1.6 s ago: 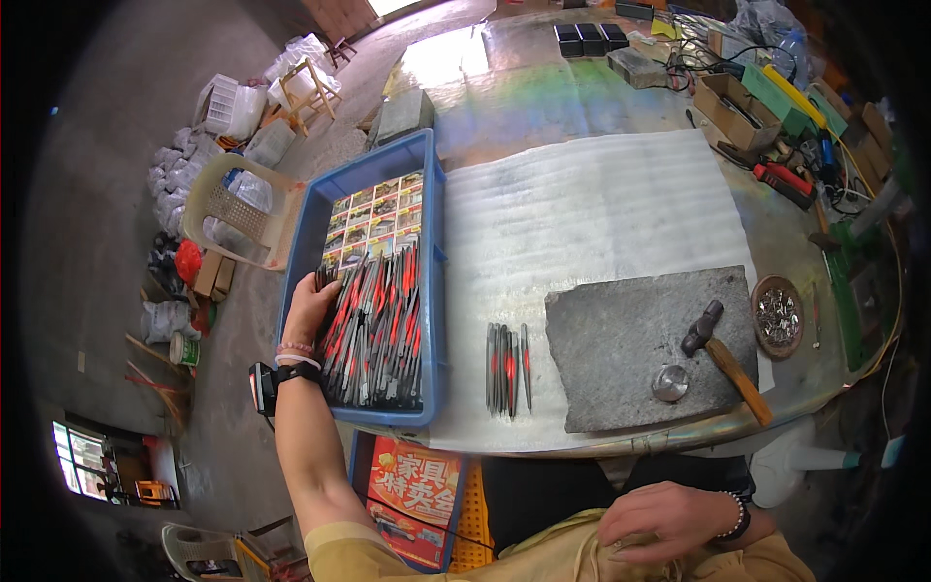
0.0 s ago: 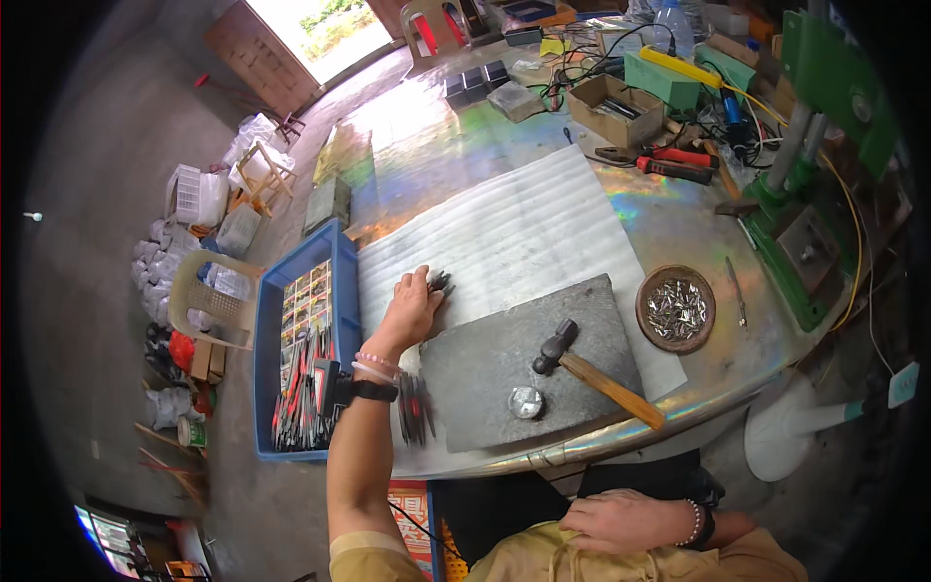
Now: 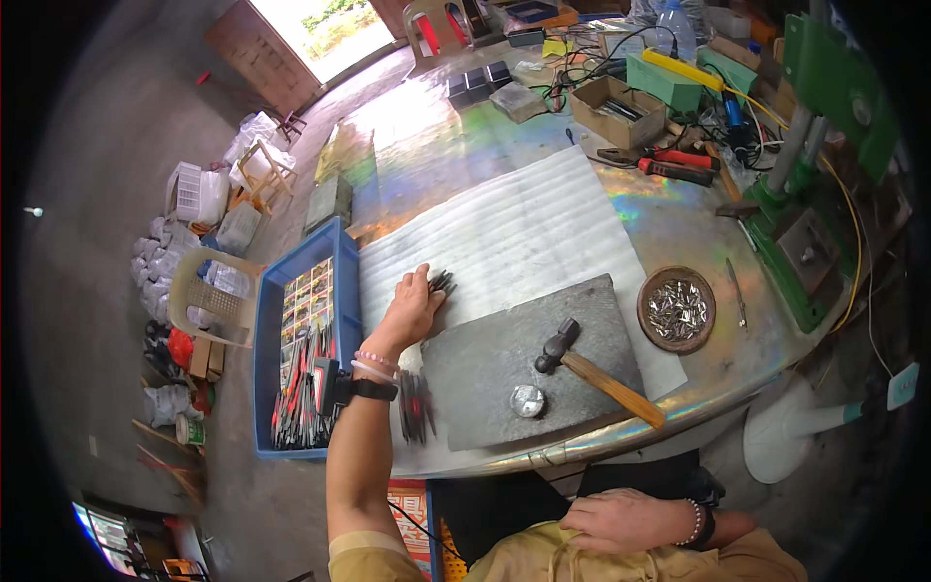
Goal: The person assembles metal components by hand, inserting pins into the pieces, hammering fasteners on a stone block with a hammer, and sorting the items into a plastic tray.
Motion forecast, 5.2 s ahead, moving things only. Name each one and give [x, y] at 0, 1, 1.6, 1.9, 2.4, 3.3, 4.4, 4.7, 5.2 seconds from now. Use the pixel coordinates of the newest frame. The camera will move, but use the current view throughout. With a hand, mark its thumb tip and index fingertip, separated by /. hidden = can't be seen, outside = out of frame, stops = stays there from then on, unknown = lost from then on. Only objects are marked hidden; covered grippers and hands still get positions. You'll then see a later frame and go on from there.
ball-peen hammer with wooden handle: [585, 371] [585, 371] [583, 370] [591, 363] [678, 298] [702, 276] [582, 416] [581, 424] [584, 416]
bunch of red and gray metal pieces: [435, 287] [425, 304] stops
red and gray tapered metal piece: hidden [572, 485] [437, 481] [443, 451] [443, 433] [431, 445] [491, 432] [491, 434] [482, 458]
left hand: [439, 295]/[424, 266] [575, 497]/[571, 426] [461, 480]/[462, 467] [452, 447]/[447, 440] [467, 429]/[466, 425] [465, 442]/[470, 439] [503, 448]/[518, 435] [501, 444]/[516, 442] [507, 466]/[515, 459]
right hand: [577, 544]/[575, 526] [581, 481]/[594, 475] [615, 405]/[614, 375] [618, 383]/[617, 373] [689, 318]/[694, 302] [701, 300]/[709, 295] [546, 462]/[546, 449] [545, 469]/[546, 454] [547, 471]/[549, 448]

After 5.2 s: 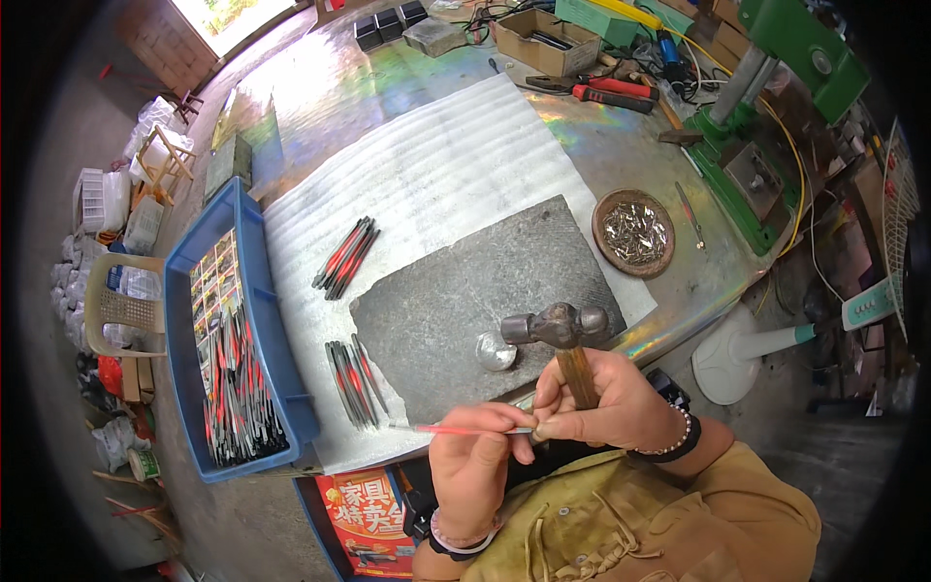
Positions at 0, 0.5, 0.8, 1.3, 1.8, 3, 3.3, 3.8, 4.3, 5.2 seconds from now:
ball-peen hammer with wooden handle: [570, 356] [511, 336] [536, 315] [550, 299] [544, 303] [534, 366] [573, 371] [583, 396] [582, 416] [542, 296]
red and gray tapered metal piece: [460, 431] [401, 398] [421, 377] [435, 374] [430, 370] [511, 361] [503, 352] [509, 360] [513, 364] [383, 378]
left hand: [493, 433]/[498, 423] [433, 395]/[436, 389] [464, 371]/[465, 365] [477, 364]/[477, 358] [474, 362]/[473, 358] [512, 376]/[515, 359] [504, 373]/[514, 357] [499, 379]/[513, 359] [502, 375]/[511, 361] [414, 380]/[436, 381]
right hand: [545, 429]/[539, 402] [529, 366]/[516, 325] [537, 348]/[529, 314] [547, 334]/[537, 314] [546, 339]/[538, 321] [577, 423]/[557, 354] [624, 427]/[594, 351] [637, 435]/[599, 367] [646, 459]/[623, 376] [586, 322]/[573, 281]

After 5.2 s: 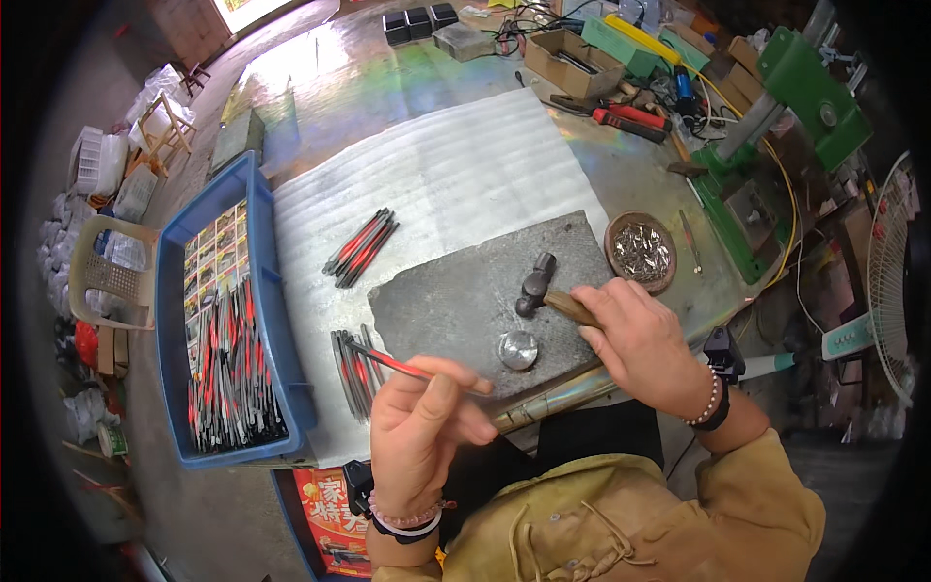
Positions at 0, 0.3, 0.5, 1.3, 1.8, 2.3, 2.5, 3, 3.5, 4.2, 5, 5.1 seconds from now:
red and gray tapered metal piece: [407, 370] [429, 374] [444, 392] [526, 428] [533, 443] [535, 449] [539, 447] [542, 458] [541, 449] [546, 452] [555, 460] [553, 461]
red and gray tapered metal piece with screw tip: [689, 240] [689, 240] [684, 236] [672, 369] [552, 431] [547, 435] [549, 433] [548, 445] [548, 454] [552, 453] [565, 460] [563, 461]
left hand: [440, 373]/[460, 375] [459, 380]/[453, 357] [450, 389]/[471, 384] [529, 434]/[537, 407] [533, 456]/[537, 436] [543, 464]/[536, 448] [545, 460]/[537, 447] [549, 455]/[536, 454] [546, 429]/[552, 433] [551, 423]/[546, 434] [555, 438]/[565, 445] [554, 439]/[566, 445]
right hand: [596, 330]/[589, 291] [692, 250]/[695, 236] [689, 239]/[699, 232] [664, 379]/[659, 362] [550, 442]/[545, 429] [543, 453]/[544, 438] [543, 451]/[552, 438] [541, 441]/[562, 436] [539, 400]/[554, 409] [548, 393]/[559, 406] [546, 408]/[556, 419] [542, 412]/[553, 420]

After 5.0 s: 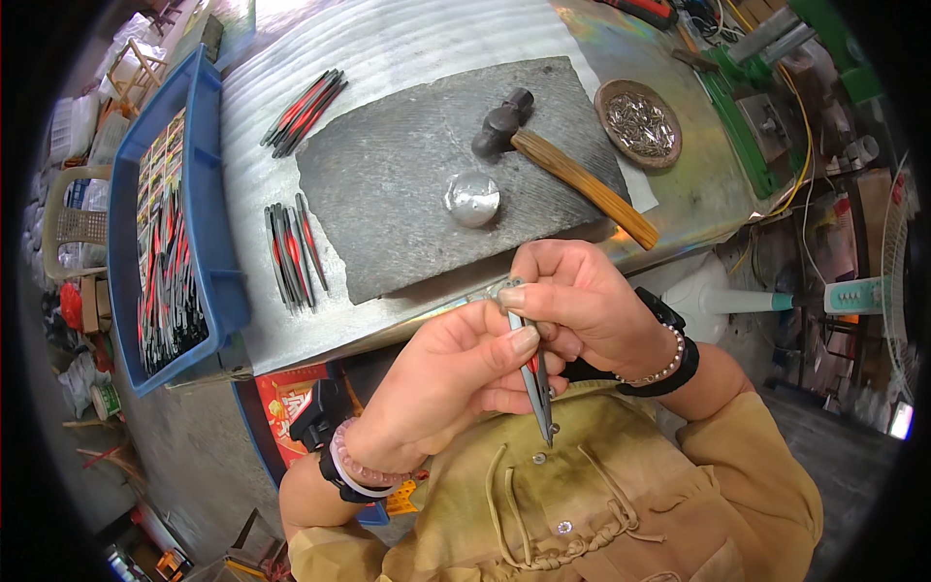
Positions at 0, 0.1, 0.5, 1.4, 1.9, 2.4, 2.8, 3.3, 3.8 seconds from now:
red and gray tapered metal piece: [527, 364] [524, 366] [524, 368] [515, 388] [460, 422] [434, 424] [430, 422] [448, 414] [406, 384]
red and gray tapered metal piece with screw tip: [540, 364] [537, 366] [534, 372] [526, 385] [472, 420] [447, 421] [440, 423] [460, 412] [711, 217]
left hand: [528, 332]/[542, 344] [526, 333]/[543, 344] [518, 335]/[544, 344] [504, 359]/[526, 364] [454, 400]/[476, 394] [431, 399]/[442, 401] [432, 402]/[437, 405] [446, 387]/[454, 395] [410, 376]/[400, 372]

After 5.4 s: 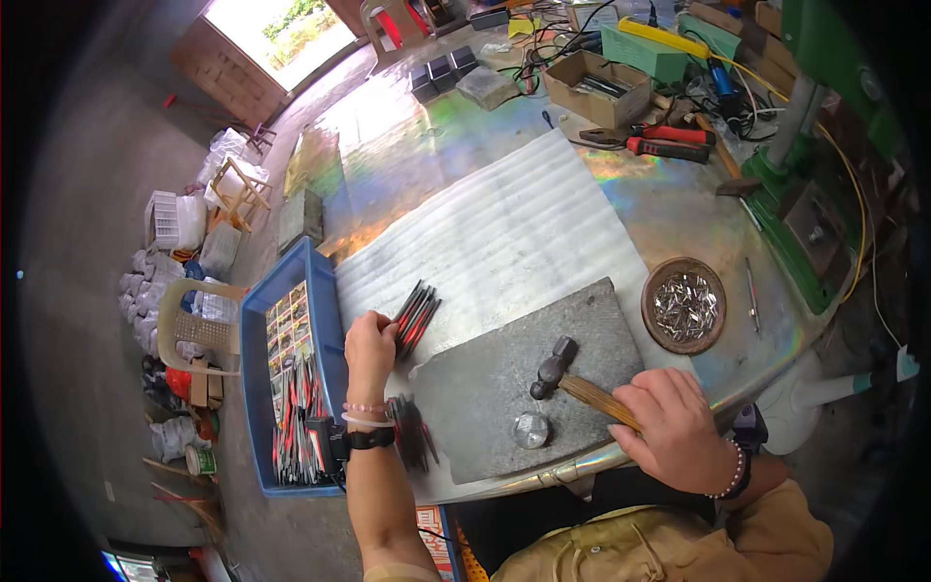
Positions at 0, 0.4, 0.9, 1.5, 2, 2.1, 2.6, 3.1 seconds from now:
ball-peen hammer with wooden handle: [588, 393] [589, 386] [580, 378] [651, 394] [747, 312] [731, 293] [684, 277] [701, 268]
red and gray tapered metal piece: [403, 308] [386, 305] [450, 431] [446, 484] [477, 472] stops
left hand: [393, 326]/[386, 323] [382, 315]/[377, 318] [431, 450]/[425, 442] [437, 483]/[442, 473] [486, 469]/[476, 462] [485, 470]/[475, 466] [496, 467]/[491, 458] [491, 466]/[487, 460]
right hand: [624, 433]/[627, 397] [618, 421]/[630, 403] [619, 401]/[624, 398] [646, 435]/[652, 375] [727, 334]/[723, 332] [719, 314]/[718, 310] [688, 303]/[699, 291] [695, 290]/[694, 282]

